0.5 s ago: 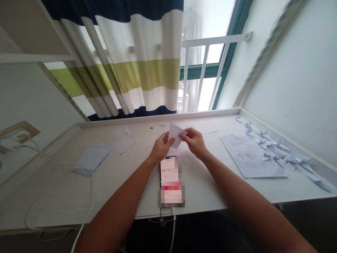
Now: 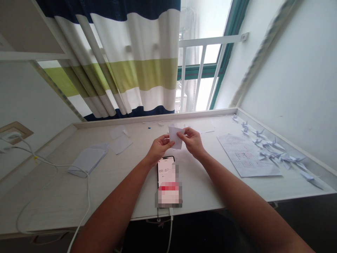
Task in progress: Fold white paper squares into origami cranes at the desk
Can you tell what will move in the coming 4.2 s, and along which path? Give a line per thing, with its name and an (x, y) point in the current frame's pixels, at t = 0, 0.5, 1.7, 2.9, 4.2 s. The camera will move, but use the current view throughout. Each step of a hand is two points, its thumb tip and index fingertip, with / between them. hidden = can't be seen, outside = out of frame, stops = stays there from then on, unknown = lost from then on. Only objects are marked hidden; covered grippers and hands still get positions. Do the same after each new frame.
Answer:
white paper square: (176, 137) (173, 138) (173, 131) (174, 131) (169, 134)
left hand: (176, 141)/(175, 137) (172, 138)/(162, 133) (172, 136)/(168, 132) (168, 132)/(164, 133) (164, 131)/(161, 131)
right hand: (177, 132)/(180, 134) (175, 133)/(177, 134) (178, 131)/(181, 130) (179, 131)/(181, 126) (174, 141)/(170, 138)

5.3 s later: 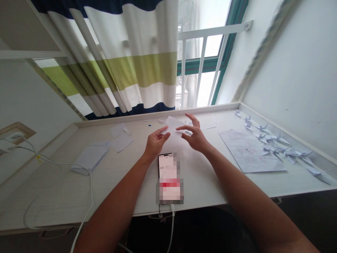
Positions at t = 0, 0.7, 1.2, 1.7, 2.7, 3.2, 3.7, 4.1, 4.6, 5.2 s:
left hand: (171, 133)/(168, 126) (165, 131)/(166, 125) (175, 137)/(176, 133) (178, 139)/(178, 133) (178, 139)/(179, 133) (177, 138)/(180, 136) (169, 130)/(174, 130) (175, 136)/(174, 130) (176, 136)/(175, 133) (175, 136)/(170, 127)
right hand: (178, 133)/(176, 130) (177, 137)/(172, 137) (181, 127)/(182, 130) (177, 131)/(180, 132) (177, 131)/(179, 122) (178, 130)/(179, 124) (180, 128)/(184, 124) (180, 127)/(186, 122) (181, 127)/(186, 123) (183, 124)/(184, 122)

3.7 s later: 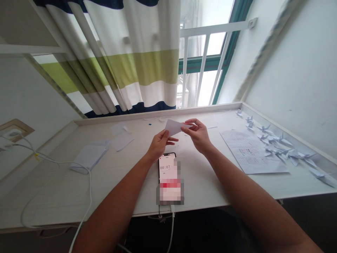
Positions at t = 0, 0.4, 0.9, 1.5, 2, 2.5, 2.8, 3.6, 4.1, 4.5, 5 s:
white paper square: (174, 127) (176, 129) (176, 130) (176, 128) (175, 131) (172, 126) (168, 126) (169, 134) (174, 138) (176, 132) (175, 127)
left hand: (170, 129)/(175, 129) (176, 135)/(175, 130) (177, 136)/(176, 132) (176, 136)/(171, 126) (165, 127)/(166, 123) (165, 126)/(161, 121) (162, 126)/(160, 124) (168, 129)/(168, 128) (173, 132)/(177, 132) (178, 138)/(173, 130) (172, 131)/(167, 134)
right hand: (181, 127)/(186, 124) (182, 127)/(187, 122) (182, 126)/(187, 122) (185, 123)/(185, 121) (184, 125)/(186, 123) (184, 124)/(186, 123) (180, 131)/(175, 127) (174, 141)/(172, 141) (176, 131)/(179, 136) (180, 127)/(183, 131) (181, 126)/(184, 124)

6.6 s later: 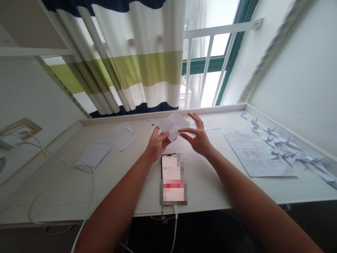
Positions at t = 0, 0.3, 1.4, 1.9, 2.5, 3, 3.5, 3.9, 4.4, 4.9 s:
white paper square: (174, 126) (173, 130) (174, 131) (174, 136) (177, 134) (176, 133) (173, 131) (173, 130) (179, 135) (180, 134)
left hand: (171, 130)/(166, 124) (169, 128)/(165, 125) (174, 135)/(172, 129) (177, 136)/(177, 129) (176, 136)/(169, 125) (172, 132)/(172, 132) (170, 129)/(168, 128) (170, 130)/(169, 127) (180, 135)/(181, 133) (184, 139)/(180, 132)
right hand: (181, 134)/(178, 132) (179, 136)/(178, 137) (180, 133)/(183, 135) (181, 132)/(184, 134) (181, 133)/(181, 122) (184, 131)/(182, 130) (183, 138)/(177, 136) (179, 139)/(177, 139) (179, 132)/(182, 127) (180, 131)/(187, 120)

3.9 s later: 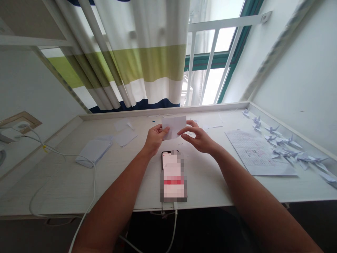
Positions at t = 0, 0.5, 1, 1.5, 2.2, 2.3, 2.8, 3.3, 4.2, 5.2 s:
white paper square: (174, 127) (180, 132) (182, 131) (181, 129) (179, 132) (176, 130) (169, 126) (171, 125) (178, 128) (179, 125)
left hand: (172, 126)/(170, 124) (181, 132)/(182, 130) (185, 136)/(182, 129) (183, 133)/(180, 128) (181, 130)/(179, 130) (176, 128)/(175, 128) (170, 125)/(165, 123) (168, 125)/(165, 120) (178, 130)/(175, 127) (175, 127)/(174, 125)
right hand: (181, 135)/(178, 136) (181, 129)/(184, 124) (182, 127)/(189, 117) (184, 126)/(189, 118) (188, 128)/(190, 128) (188, 127)/(190, 130) (178, 135)/(172, 132) (177, 135)/(175, 135) (184, 126)/(186, 130) (184, 126)/(189, 118)

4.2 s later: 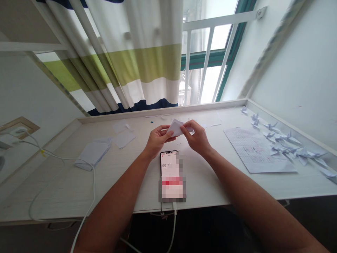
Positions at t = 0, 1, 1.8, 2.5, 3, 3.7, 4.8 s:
white paper square: (175, 128) (176, 124) (178, 123) (170, 124) (169, 124) (177, 131) (178, 129)
left hand: (175, 130)/(172, 127) (172, 127)/(172, 125) (170, 127)/(168, 124) (167, 127)/(163, 128) (167, 127)/(167, 123) (175, 130)/(181, 131) (180, 133)/(182, 130)
right hand: (181, 126)/(183, 130) (181, 126)/(186, 118) (181, 125)/(185, 120) (184, 126)/(188, 112) (181, 131)/(174, 127) (182, 126)/(183, 128) (181, 126)/(181, 124)

